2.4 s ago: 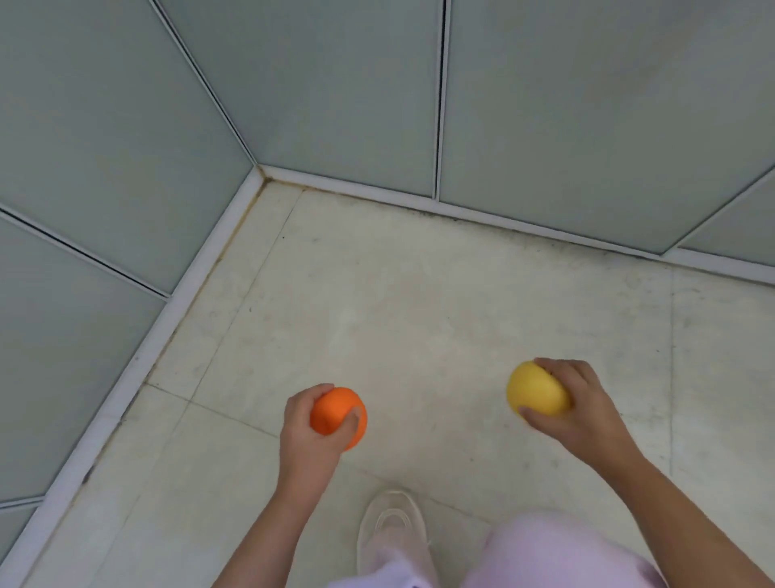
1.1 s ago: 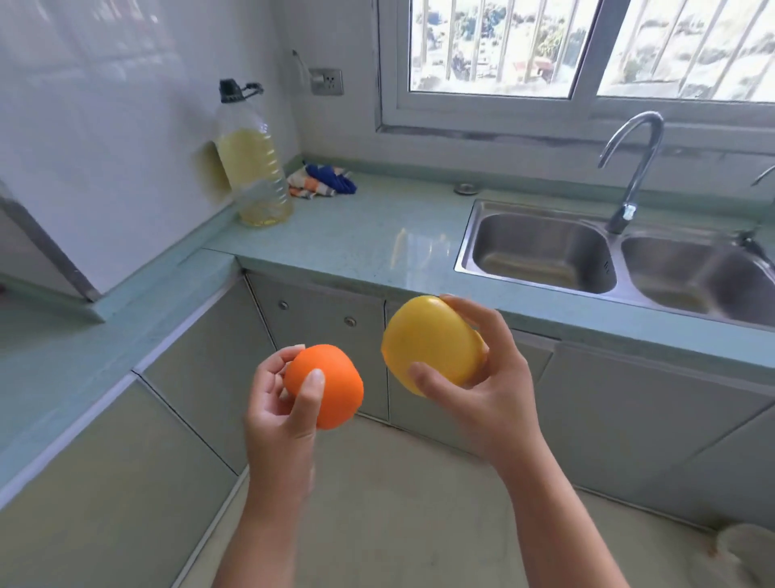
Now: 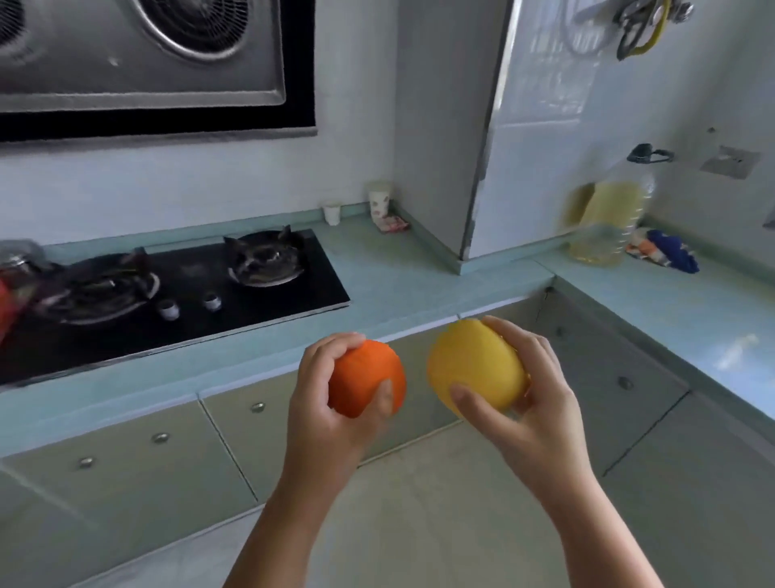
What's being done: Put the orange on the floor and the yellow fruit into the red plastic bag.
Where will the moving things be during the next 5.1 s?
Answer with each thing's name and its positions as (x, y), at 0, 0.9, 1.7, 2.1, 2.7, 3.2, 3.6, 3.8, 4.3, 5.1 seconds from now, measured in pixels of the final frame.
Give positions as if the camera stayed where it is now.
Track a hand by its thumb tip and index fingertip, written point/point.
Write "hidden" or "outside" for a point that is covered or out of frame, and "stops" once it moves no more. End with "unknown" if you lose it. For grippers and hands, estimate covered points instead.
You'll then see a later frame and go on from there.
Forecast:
orange: (367, 379) outside outside outside outside outside outside stops
yellow fruit: (476, 367) outside outside outside outside outside stops
left hand: (391, 378)/(370, 336) outside outside outside outside outside outside outside outside outside
right hand: (455, 396)/(473, 322) outside outside outside outside outside outside outside outside outside

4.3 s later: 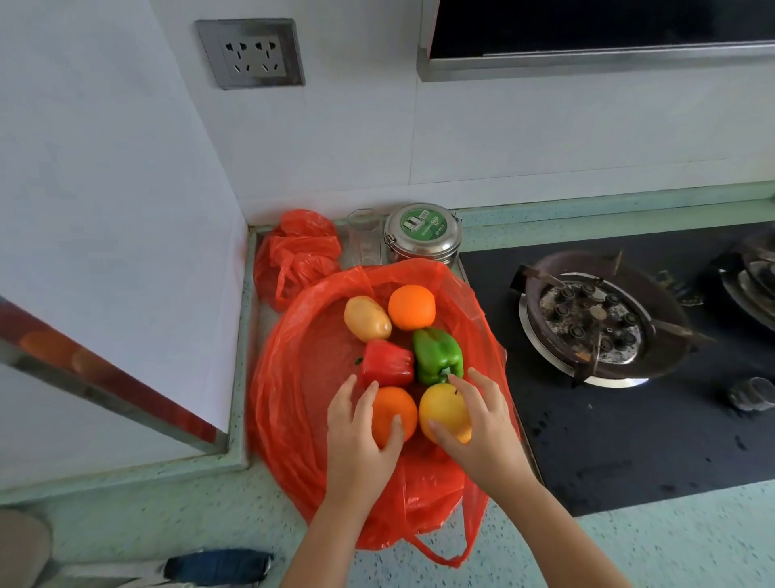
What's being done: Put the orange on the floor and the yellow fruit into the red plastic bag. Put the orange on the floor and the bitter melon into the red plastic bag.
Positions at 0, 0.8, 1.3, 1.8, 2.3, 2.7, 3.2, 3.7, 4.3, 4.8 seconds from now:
left hand: (398, 415)/(378, 384) (404, 487)/(376, 445) outside outside unknown
right hand: (426, 418)/(448, 367) (443, 467)/(435, 422) outside/(468, 575) outside unknown

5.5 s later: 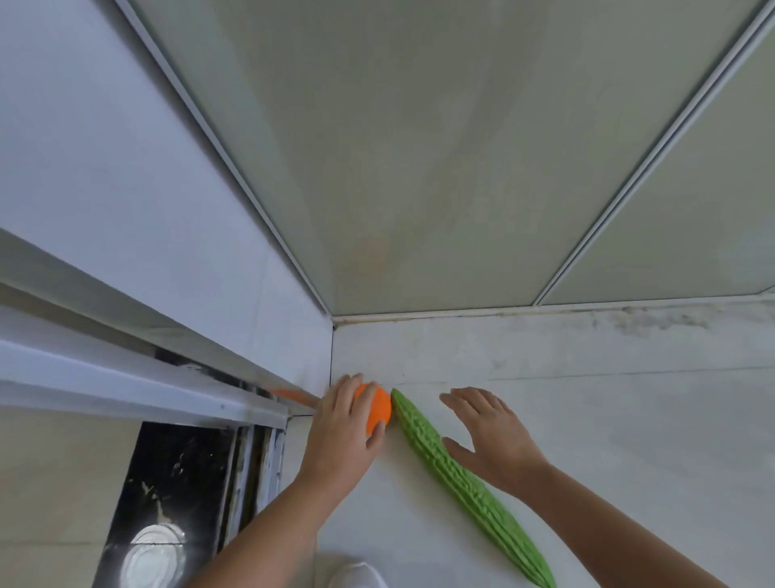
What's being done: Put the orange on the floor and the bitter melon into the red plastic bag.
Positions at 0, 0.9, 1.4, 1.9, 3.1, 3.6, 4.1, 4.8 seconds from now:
green bitter melon: (472, 489) (450, 480) (453, 480) (463, 484) hidden hidden hidden hidden
left hand: (380, 417)/(374, 384) (383, 428)/(371, 390) (385, 432)/(375, 388) (390, 443)/(383, 398) unknown
right hand: (442, 437)/(440, 394) (428, 474)/(420, 423) (434, 475)/(421, 420) (439, 470)/(428, 413) unknown

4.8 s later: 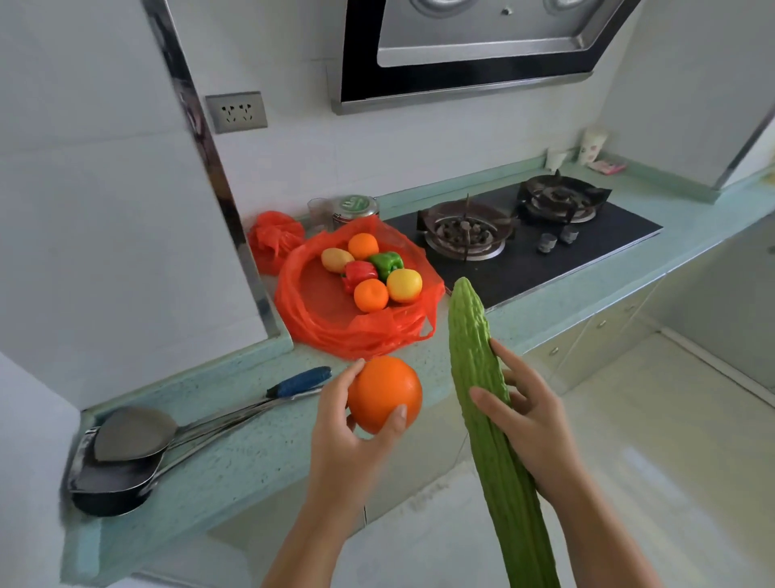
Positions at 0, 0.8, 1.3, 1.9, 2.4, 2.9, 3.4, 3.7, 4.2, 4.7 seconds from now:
orange: (384, 395) (351, 284) (299, 271) (295, 261) (318, 243) (359, 229) (366, 240) (363, 255) (364, 254) (364, 242)
green bitter melon: (500, 443) (432, 330) (346, 305) (335, 314) (324, 294) stops
left hand: (408, 412)/(371, 360) (367, 293)/(329, 270) (316, 284)/(284, 265) (317, 280)/(280, 260) (337, 258)/(301, 246) (371, 237)/(347, 222) (376, 249)/(356, 231) (375, 271)/(359, 248) (376, 274)/(360, 253) (367, 259)/(355, 256)
right hand: (468, 392)/(488, 339) (403, 306)/(406, 268) (317, 277)/(324, 251) (309, 283)/(316, 261) (323, 270)/(325, 253) (388, 254)/(386, 235) (396, 248)/(394, 230) (392, 250)/(389, 231) (388, 249)/(384, 230) (378, 255)/(374, 243)

